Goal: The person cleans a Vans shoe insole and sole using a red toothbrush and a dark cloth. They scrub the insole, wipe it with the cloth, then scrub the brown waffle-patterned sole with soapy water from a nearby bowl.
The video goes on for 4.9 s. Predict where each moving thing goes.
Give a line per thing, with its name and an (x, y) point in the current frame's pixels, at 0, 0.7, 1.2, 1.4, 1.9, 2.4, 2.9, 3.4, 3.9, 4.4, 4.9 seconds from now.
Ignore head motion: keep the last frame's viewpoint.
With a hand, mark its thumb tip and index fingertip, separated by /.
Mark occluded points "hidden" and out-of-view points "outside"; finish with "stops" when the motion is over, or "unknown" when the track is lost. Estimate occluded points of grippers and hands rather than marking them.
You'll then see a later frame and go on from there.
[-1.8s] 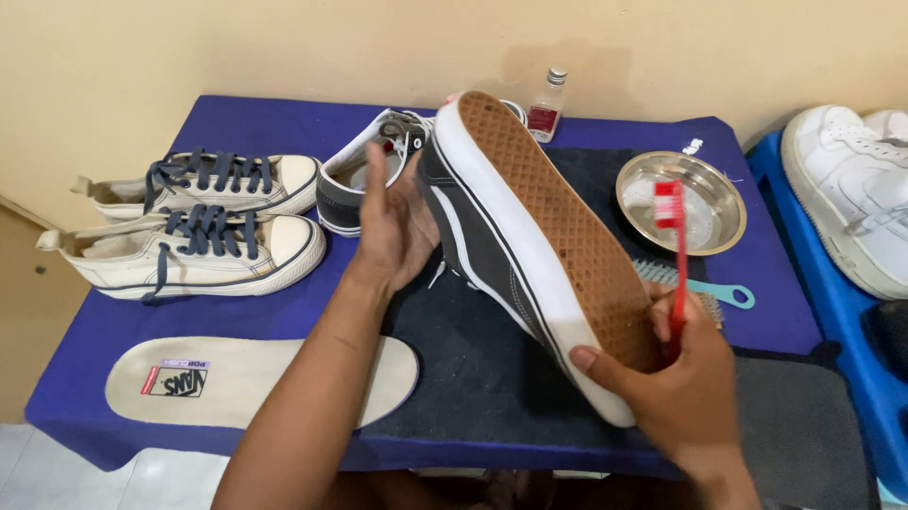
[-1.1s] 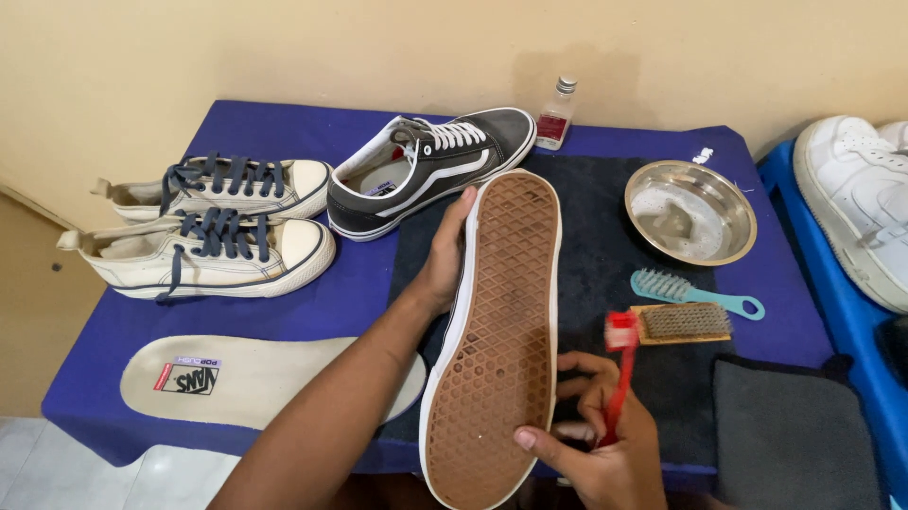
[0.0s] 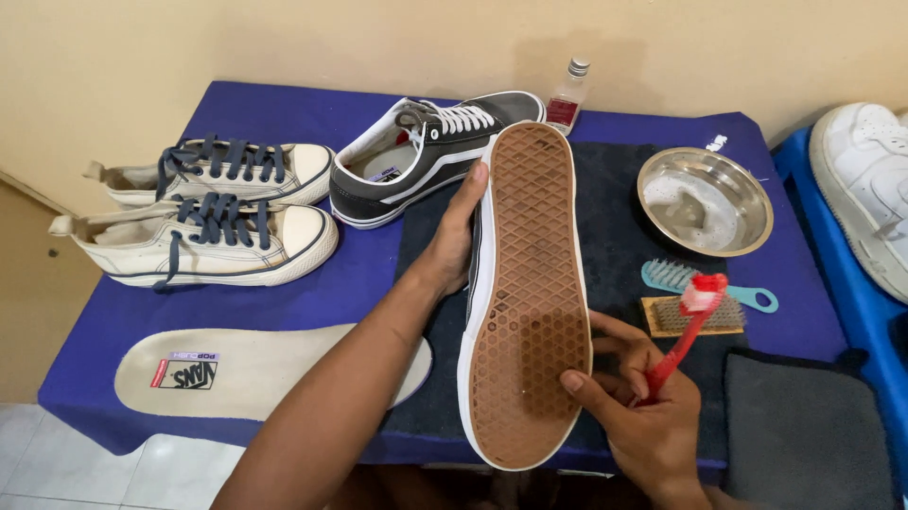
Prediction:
dark gray Vans sneaker with brown waffle sole: (528, 295) (532, 297) (538, 311) (537, 307) (537, 309) (536, 307) (537, 314) stops
red toothbrush: (678, 344) (599, 294) (602, 277) (611, 240) (605, 259) (603, 292) (741, 221) (741, 227) (733, 226) (609, 216) (608, 216)
left hand: (483, 165)/(527, 157) (514, 199)/(511, 144) (526, 209)/(527, 155) (525, 208)/(528, 154) (526, 208)/(528, 155) (526, 205)/(529, 155) (526, 205)/(533, 157) (522, 199)/(532, 156) (503, 176)/(530, 153) stops
right hand: (571, 373)/(639, 397) (599, 298)/(604, 290) (560, 301)/(614, 277) (564, 284)/(607, 268) (560, 307)/(605, 282) (554, 332)/(605, 314) (755, 239)/(764, 227) (754, 254)/(756, 237) (753, 245)/(747, 232) (570, 217)/(618, 202) (569, 238)/(606, 217)

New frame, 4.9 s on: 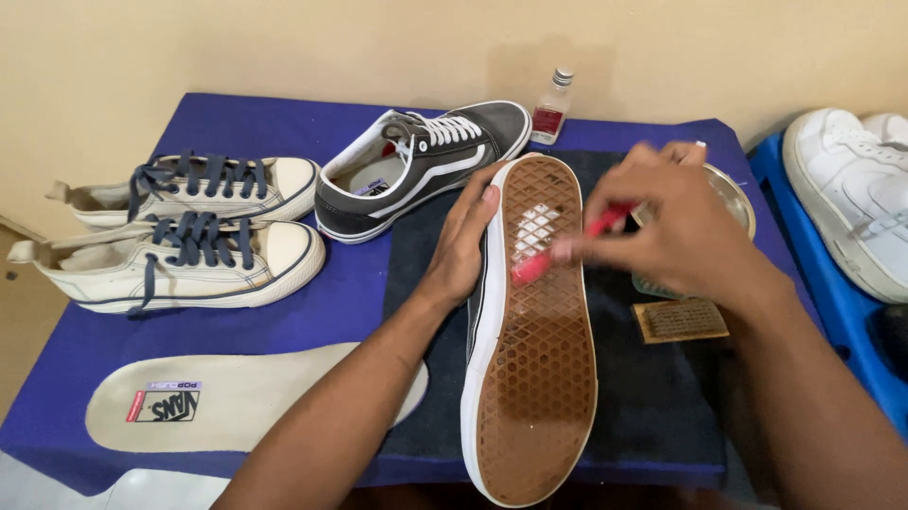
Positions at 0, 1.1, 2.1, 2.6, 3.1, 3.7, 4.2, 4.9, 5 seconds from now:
red toothbrush: (599, 227) (647, 195) (601, 209) (632, 171) (632, 188) (632, 226) (591, 300) (600, 273) (566, 349)
right hand: (562, 250)/(596, 227) (605, 210)/(642, 201) (560, 209)/(596, 208) (585, 183)/(629, 164) (587, 202)/(632, 197) (586, 237)/(636, 236) (556, 328)/(591, 314) (549, 315)/(586, 289) (529, 384)/(565, 350)

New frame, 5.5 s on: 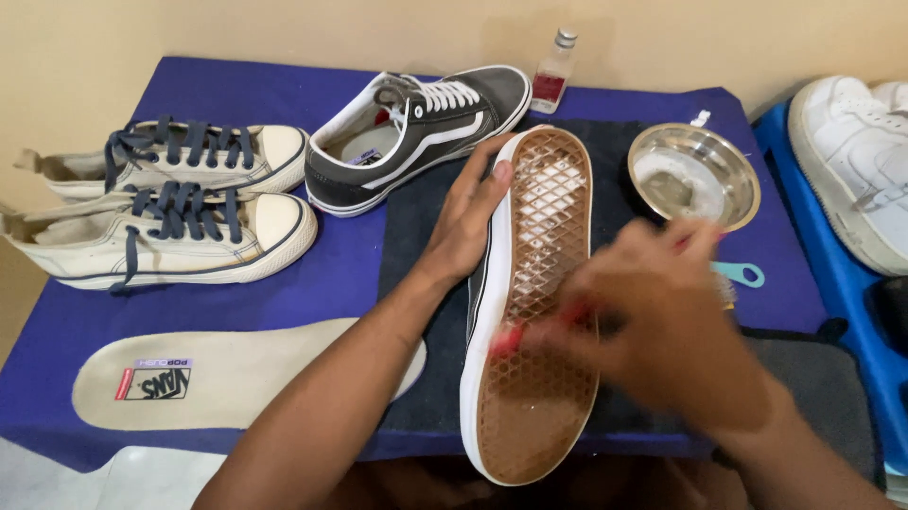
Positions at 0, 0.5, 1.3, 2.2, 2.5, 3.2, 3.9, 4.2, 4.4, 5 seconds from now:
red toothbrush: (585, 306) (571, 350) (681, 245) (743, 198) (691, 298) (647, 373) (636, 334) (620, 361) (613, 325) (593, 414)
left hand: (508, 161)/(529, 140) (511, 159)/(528, 138) (507, 160)/(526, 139) (517, 171)/(529, 138) (523, 176)/(528, 140) stops
right hand: (525, 340)/(580, 321) (520, 392)/(573, 368) (678, 260)/(685, 260) (748, 210)/(746, 198) (673, 304)/(669, 290) (630, 377)/(621, 374) (630, 362)/(617, 351) (610, 375)/(604, 364) (604, 358)/(581, 357) (617, 393)/(579, 393)

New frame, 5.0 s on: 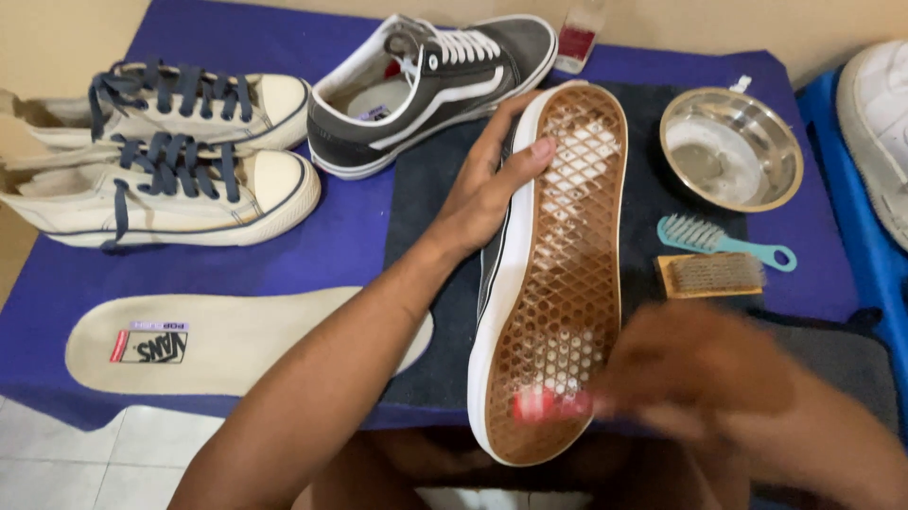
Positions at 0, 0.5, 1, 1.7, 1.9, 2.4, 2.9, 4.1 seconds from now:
red toothbrush: (610, 402) (637, 358) (675, 342) (696, 348) (674, 378) (654, 408) (637, 435) (638, 440)
right hand: (638, 382)/(595, 379) (634, 372)/(622, 362) (663, 366)/(648, 359) (677, 373)/(665, 389) (656, 396)/(653, 397) (643, 419)/(634, 408) (615, 444)/(617, 439) (610, 456)/(609, 450)

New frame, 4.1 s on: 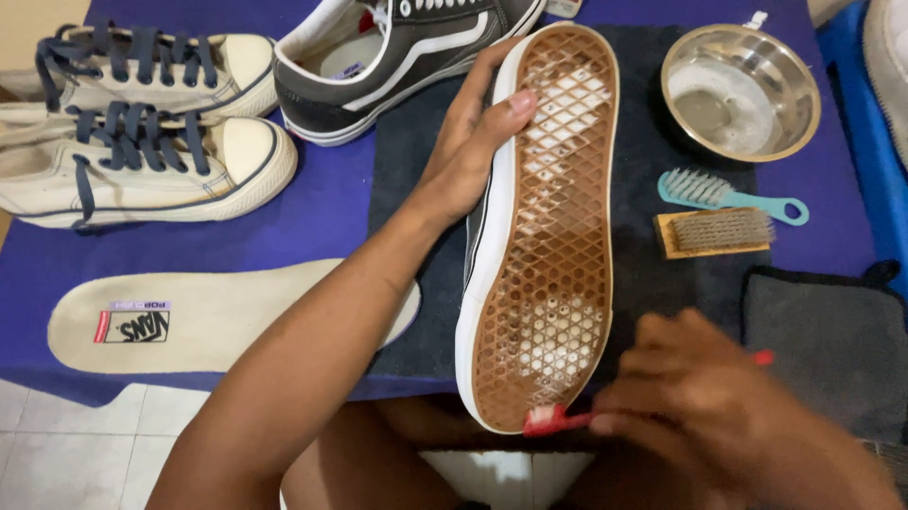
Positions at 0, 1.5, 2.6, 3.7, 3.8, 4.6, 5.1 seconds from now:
red toothbrush: (631, 405) (687, 355) (647, 374) (642, 382) (627, 386) (675, 316) (678, 308)
right hand: (602, 422)/(602, 416) (632, 387)/(648, 383) (563, 414)/(626, 398) (559, 417)/(620, 395) (552, 425)/(608, 405) (613, 347)/(656, 325) (607, 337)/(658, 326)

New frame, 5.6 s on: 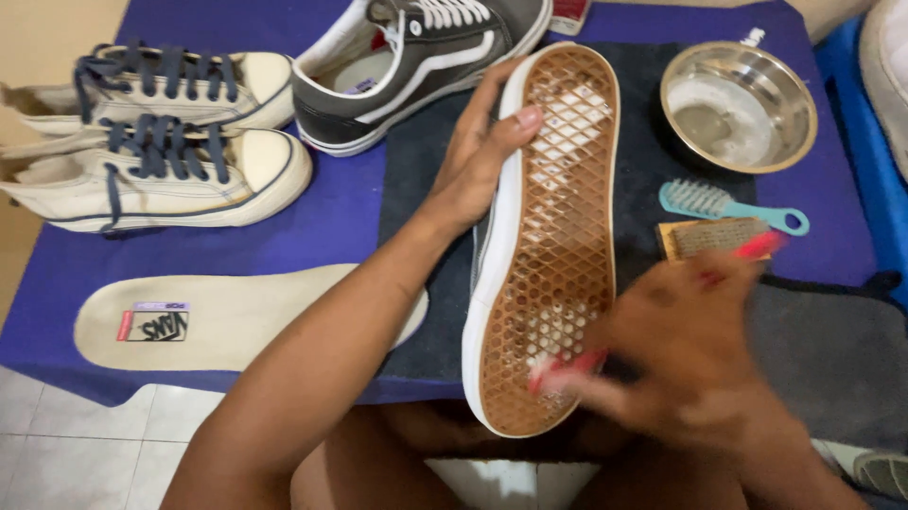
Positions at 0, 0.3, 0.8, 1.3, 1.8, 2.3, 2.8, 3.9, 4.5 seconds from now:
dark gray Vans sneaker with brown waffle sole: (546, 238) (544, 239) (545, 237) (543, 243) (560, 257) (599, 203) (574, 209) (544, 189) (542, 189)
red toothbrush: (631, 329) (559, 316) (569, 310) (690, 258) (676, 318) (675, 314) (690, 307) stops
left hand: (534, 113)/(540, 70) (535, 113)/(543, 71) (536, 109)/(544, 64) (533, 110)/(541, 68) (574, 139)/(580, 53) (764, 132)/outside (738, 106)/outside (607, 133)/(544, 83) (556, 90)/(546, 73)
right hand: (541, 369)/(598, 345) (481, 376)/(533, 347) (489, 369)/(545, 339) (691, 260)/(691, 240) (659, 287)/(640, 270) (664, 278)/(644, 265) (688, 276)/(674, 267) (695, 284)/(677, 269) (696, 283)/(677, 268)

